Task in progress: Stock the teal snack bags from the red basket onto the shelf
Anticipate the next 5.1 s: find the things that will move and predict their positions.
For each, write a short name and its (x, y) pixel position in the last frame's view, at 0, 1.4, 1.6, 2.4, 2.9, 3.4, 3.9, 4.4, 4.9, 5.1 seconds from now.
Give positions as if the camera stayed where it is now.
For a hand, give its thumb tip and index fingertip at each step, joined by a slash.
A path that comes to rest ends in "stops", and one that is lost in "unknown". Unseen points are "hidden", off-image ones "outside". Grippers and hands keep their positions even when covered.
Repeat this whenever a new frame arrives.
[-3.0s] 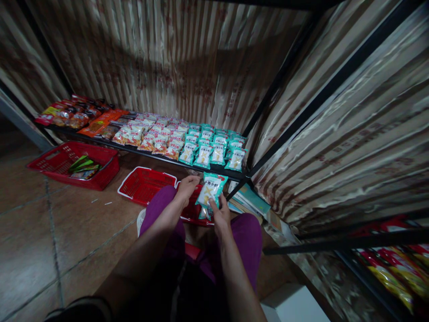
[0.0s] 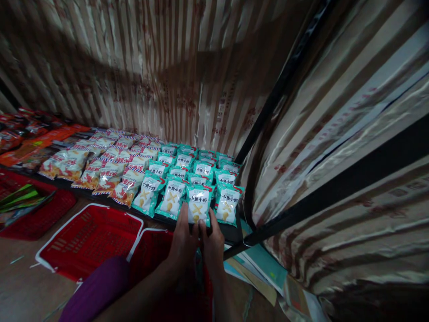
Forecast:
left hand: (197, 223)/(186, 204) (200, 205)/(188, 192) (201, 205)/(189, 192) (201, 206)/(190, 191) (201, 205)/(191, 193) (199, 210)/(192, 194) (202, 218)/(197, 199) (201, 220)/(199, 202) (200, 228)/(196, 207) (200, 231)/(198, 211)
right hand: (202, 220)/(208, 209) (201, 220)/(212, 205) (200, 219)/(211, 204) (202, 217)/(211, 201) (202, 216)/(205, 202) (199, 215)/(199, 205) unknown

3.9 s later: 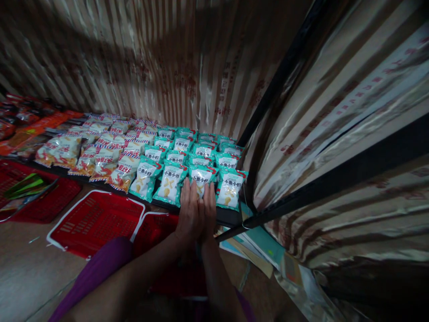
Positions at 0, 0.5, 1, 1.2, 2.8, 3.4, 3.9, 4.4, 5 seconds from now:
teal snack bag: hidden hidden hidden hidden (191, 243) (178, 244) (132, 321) hidden hidden
left hand: (201, 201)/(195, 183) (200, 204)/(197, 187) (199, 211)/(195, 192) (198, 214)/(196, 195) unknown

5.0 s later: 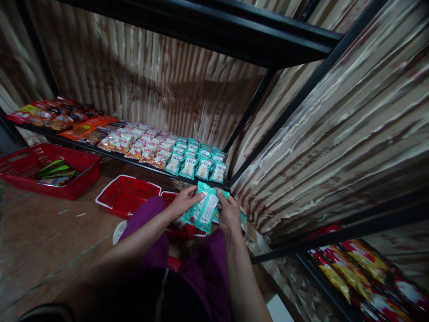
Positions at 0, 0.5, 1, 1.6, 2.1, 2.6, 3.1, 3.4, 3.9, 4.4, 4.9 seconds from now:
teal snack bag: (203, 207) (201, 211) (197, 206) (205, 199) (209, 199) (212, 194) (209, 189) (203, 188) (199, 188) (198, 188) (193, 192)
left hand: (206, 197)/(207, 192) (202, 191)/(203, 193) (196, 185)/(196, 188) (204, 194)/(205, 191) (205, 200)/(204, 194) (195, 189)/(194, 187) (197, 186)/(196, 187) (196, 183)/(194, 184) (194, 182)/(193, 182) (193, 182)/(193, 182) (191, 184)/(192, 182)
right hand: (217, 190)/(215, 190) (215, 191)/(214, 192) (210, 195)/(207, 195) (217, 189)/(216, 190) (221, 189)/(220, 190) (222, 195)/(222, 195) (223, 192)/(226, 189) (218, 193)/(225, 182) (204, 198)/(205, 182) (203, 198)/(206, 182) (199, 198)/(203, 184)

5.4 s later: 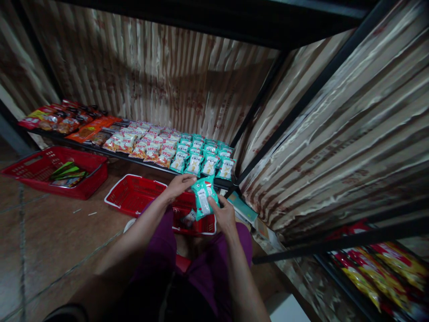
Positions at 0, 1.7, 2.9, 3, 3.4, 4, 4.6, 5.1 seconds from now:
left hand: (199, 180)/(198, 179) (201, 189)/(201, 186) (205, 186)/(203, 185) (205, 187)/(203, 185) (201, 184)/(204, 187) (208, 198)/(206, 194) (202, 186)/(201, 186) (206, 192)/(206, 190)
right hand: (209, 198)/(210, 196) (212, 199)/(215, 190) (218, 191)/(218, 191) (218, 191)/(218, 191) (221, 191)/(222, 191) (224, 188)/(224, 190) (210, 200)/(208, 197) (213, 199)/(213, 196)

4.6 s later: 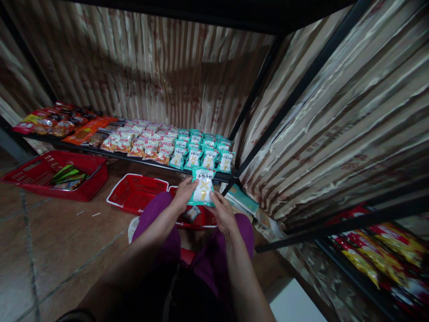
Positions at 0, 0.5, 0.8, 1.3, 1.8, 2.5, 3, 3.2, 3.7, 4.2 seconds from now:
teal snack bag: (202, 187) (208, 187) (206, 186) (209, 192) (211, 192) (211, 191) (204, 181) stops
left hand: (202, 179)/(201, 180) (206, 185)/(206, 183) (205, 186)/(204, 184) (206, 190)/(206, 188) (208, 192)/(208, 188) (206, 194)/(206, 190) (201, 185)/(199, 183) stops
right hand: (211, 193)/(208, 190) (214, 192)/(214, 189) (213, 192)/(213, 188) (215, 186)/(218, 178) (216, 184)/(219, 180) (218, 182)/(219, 178) (206, 194)/(210, 186) (207, 195)/(211, 184) (209, 195)/(213, 186) (209, 194)/(212, 189)

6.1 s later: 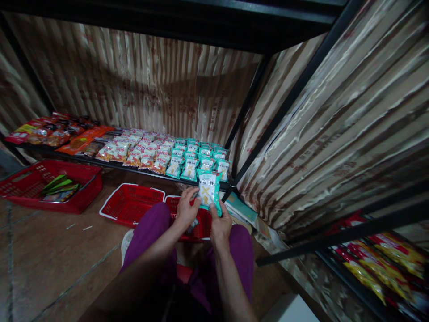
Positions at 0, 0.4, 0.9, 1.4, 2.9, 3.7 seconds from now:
teal snack bag: (208, 191) (199, 192) (199, 203) (203, 208) (202, 196) (202, 196)
left hand: (199, 198)/(200, 190) (205, 197)/(202, 188) (199, 207)/(203, 203) (201, 201)/(205, 195) (202, 198)/(200, 196) (202, 204)/(200, 194)
right hand: (212, 204)/(216, 199) (200, 211)/(204, 198) (220, 194)/(218, 189) (213, 195)/(214, 196) (211, 199)/(210, 196) (207, 205)/(214, 196)

